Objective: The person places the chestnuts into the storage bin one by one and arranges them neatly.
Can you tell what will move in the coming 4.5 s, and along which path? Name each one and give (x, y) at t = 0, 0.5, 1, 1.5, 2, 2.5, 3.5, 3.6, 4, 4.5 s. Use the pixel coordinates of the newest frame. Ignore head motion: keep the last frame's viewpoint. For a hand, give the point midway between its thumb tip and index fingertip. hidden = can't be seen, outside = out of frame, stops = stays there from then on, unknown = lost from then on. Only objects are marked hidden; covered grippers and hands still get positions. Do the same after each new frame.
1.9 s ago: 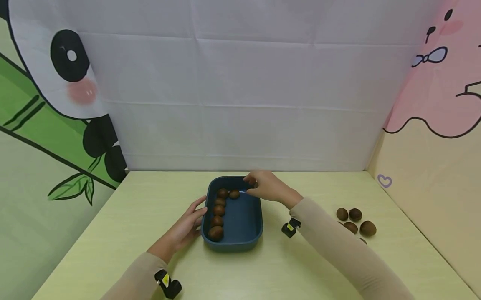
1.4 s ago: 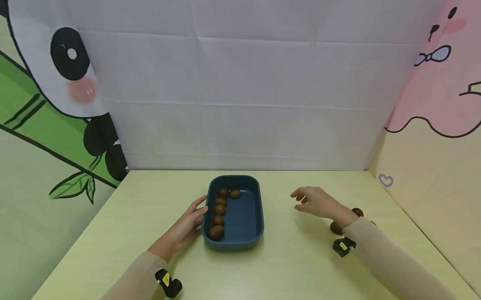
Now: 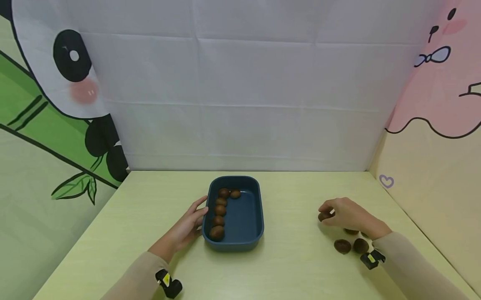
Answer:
brown chestnut: (325, 217) (284, 200) (240, 189) (237, 196) (235, 201) stops
right hand: (312, 217) (273, 201) (231, 191) (225, 195) (225, 201) (226, 200) (279, 202) (288, 207) (319, 230) (331, 246)

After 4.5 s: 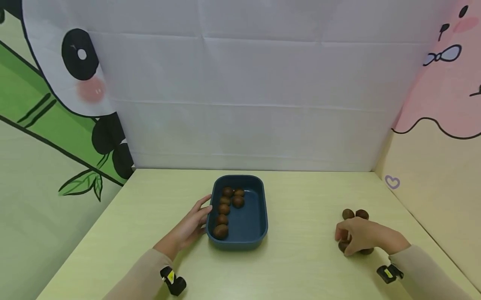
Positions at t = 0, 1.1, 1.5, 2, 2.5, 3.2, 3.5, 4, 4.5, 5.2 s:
brown chestnut: (345, 246) (292, 212) (261, 204) (239, 209) stops
right hand: (336, 247) (283, 214) (251, 207) (228, 211) (229, 212) (228, 206) (231, 205) (269, 212) (329, 235) (352, 249)

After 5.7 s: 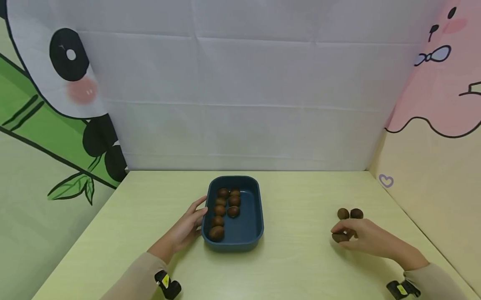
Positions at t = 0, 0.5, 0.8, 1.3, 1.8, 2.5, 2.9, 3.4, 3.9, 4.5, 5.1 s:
brown chestnut: (340, 237) (299, 225) (273, 217) (242, 218) (233, 222) stops
right hand: (327, 238) (287, 228) (261, 220) (232, 221) (223, 224) (223, 220) (228, 213) (269, 203) (319, 203) (333, 212) (325, 211)

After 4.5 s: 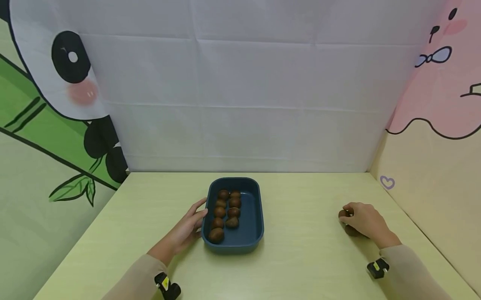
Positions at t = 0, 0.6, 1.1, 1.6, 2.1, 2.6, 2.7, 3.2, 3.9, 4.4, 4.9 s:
brown chestnut: (344, 215) (337, 213) (306, 206) (261, 215) (235, 231) (233, 235) stops
right hand: (334, 213) (325, 212) (296, 207) (251, 217) (227, 233) (224, 236) (223, 236) (223, 234) (240, 219) (280, 212) (329, 221)

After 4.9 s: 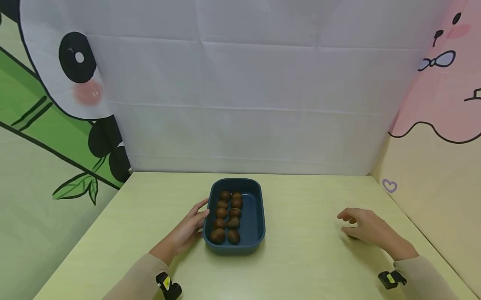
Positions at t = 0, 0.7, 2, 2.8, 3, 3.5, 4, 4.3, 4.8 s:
brown chestnut: (353, 232) (352, 232) (271, 215) (244, 230) (246, 234) (247, 237) stops
right hand: (331, 224) (340, 233) (261, 216) (237, 232) (239, 235) (238, 236) (243, 225) (256, 219) (310, 220)

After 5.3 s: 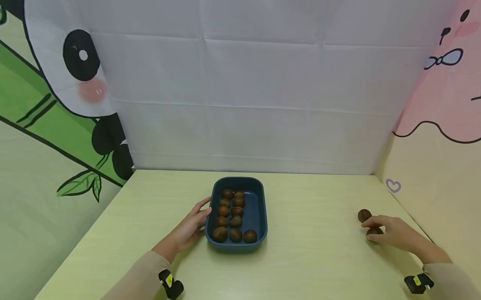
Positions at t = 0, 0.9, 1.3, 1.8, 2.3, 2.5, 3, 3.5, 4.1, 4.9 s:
large brown chestnut: (374, 234) (362, 230) (335, 221) (288, 210) (254, 211) (249, 213) (250, 219) stops
right hand: (356, 232) (347, 233) (320, 222) (275, 214) (243, 215) (238, 217) (239, 222) (239, 222) (248, 208) (323, 202)

